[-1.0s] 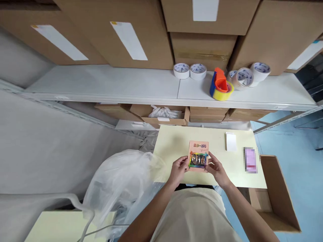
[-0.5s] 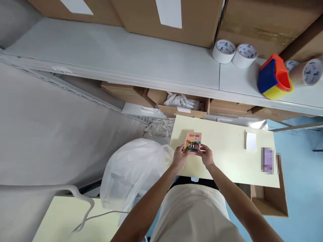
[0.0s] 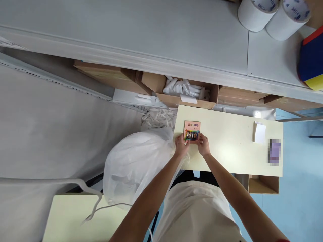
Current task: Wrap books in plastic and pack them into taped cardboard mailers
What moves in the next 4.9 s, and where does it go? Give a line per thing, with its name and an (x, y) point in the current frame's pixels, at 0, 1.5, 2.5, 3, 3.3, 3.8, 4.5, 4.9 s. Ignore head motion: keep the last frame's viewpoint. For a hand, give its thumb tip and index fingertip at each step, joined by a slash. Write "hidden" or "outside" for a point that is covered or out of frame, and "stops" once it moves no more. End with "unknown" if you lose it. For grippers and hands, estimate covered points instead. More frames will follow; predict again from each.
small pink book: (191, 132) (190, 120) stops
orange and blue tape dispenser: (313, 61) (313, 61) outside (259, 148) (253, 147) stops
right hand: (197, 140)/(198, 133) (225, 139)/(226, 132) outside (265, 154)/(259, 148) (259, 153)/(253, 148) (255, 153)/(252, 147) (241, 158)/(239, 152) (181, 183)/(174, 182)

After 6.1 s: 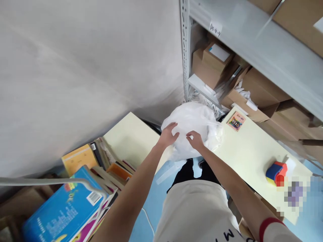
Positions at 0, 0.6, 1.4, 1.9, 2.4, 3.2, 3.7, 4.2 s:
translucent plastic wrapping sheet: hidden (200, 138) (270, 160) (262, 157) (246, 155) (238, 153) (240, 152) (240, 152)
left hand: (178, 133)/(178, 125) (194, 130)/(197, 130) (233, 147)/(238, 143) (240, 153)/(240, 155) (230, 156)/(230, 150) (227, 157)/(227, 140) (233, 138)/(229, 125) (231, 121)/(229, 120)
right hand: (187, 137)/(184, 135) (211, 144)/(211, 130) (305, 169)/(307, 167) (285, 174)/(284, 175) (266, 169)/(268, 166) (241, 167)/(250, 159) (238, 142)/(243, 136) (239, 125)/(238, 124)

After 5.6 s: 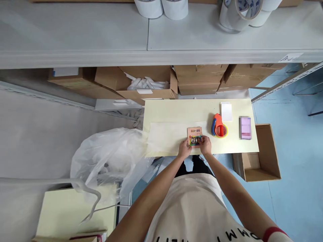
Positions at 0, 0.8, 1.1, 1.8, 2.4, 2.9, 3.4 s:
small pink book: (195, 136) (195, 137) (195, 137) (199, 138) (184, 136) (188, 136) (195, 139)
translucent plastic wrapping sheet: (177, 138) (177, 136) (176, 136) (180, 132) (175, 131) (177, 131) (186, 136)
left hand: (190, 147)/(189, 137) (191, 150)/(192, 139) (191, 149)/(193, 140) (199, 147)/(201, 140) (174, 133)/(179, 135) (184, 135)/(183, 134) unknown

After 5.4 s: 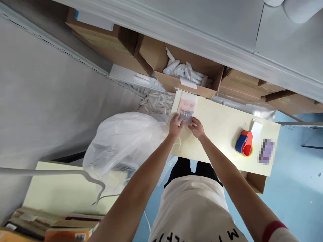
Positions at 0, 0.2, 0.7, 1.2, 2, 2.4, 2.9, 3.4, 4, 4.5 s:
right hand: (188, 126)/(190, 117) (190, 131)/(192, 122) (201, 163)/(198, 158) (172, 203)/(171, 195) outside outside outside outside outside outside

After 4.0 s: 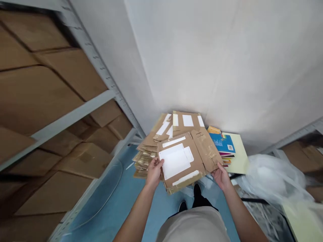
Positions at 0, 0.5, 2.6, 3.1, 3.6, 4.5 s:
cardboard mailer box with white labels: (188, 159) (236, 176) outside outside outside outside
left hand: (166, 158)/(161, 158) (215, 161)/(210, 157) outside outside outside outside
right hand: (217, 163)/(214, 160) (274, 190)/(271, 184) outside outside outside outside

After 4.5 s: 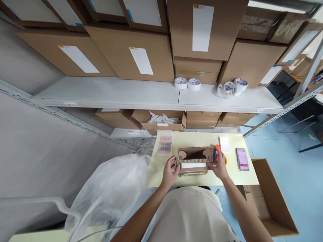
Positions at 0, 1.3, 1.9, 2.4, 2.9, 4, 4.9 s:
orange and blue tape dispenser: (218, 155) (218, 155) (218, 155) (218, 155) (219, 155) (203, 159) (205, 156)
cardboard mailer box with white labels: (194, 161) (195, 166) (196, 164) (196, 163) (196, 164) (187, 168) (187, 168)
left hand: (178, 164)/(175, 156) (184, 165)/(179, 154) (196, 171)/(193, 154) (197, 170)/(193, 154) (197, 168)/(194, 154) (189, 153)/(192, 155) (190, 155)/(187, 155)
right hand: (208, 161)/(215, 148) (209, 166)/(208, 153) (208, 167)/(207, 154) (215, 164)/(215, 156) (216, 160)/(218, 155) (203, 152)/(207, 155) (203, 150)/(208, 152)

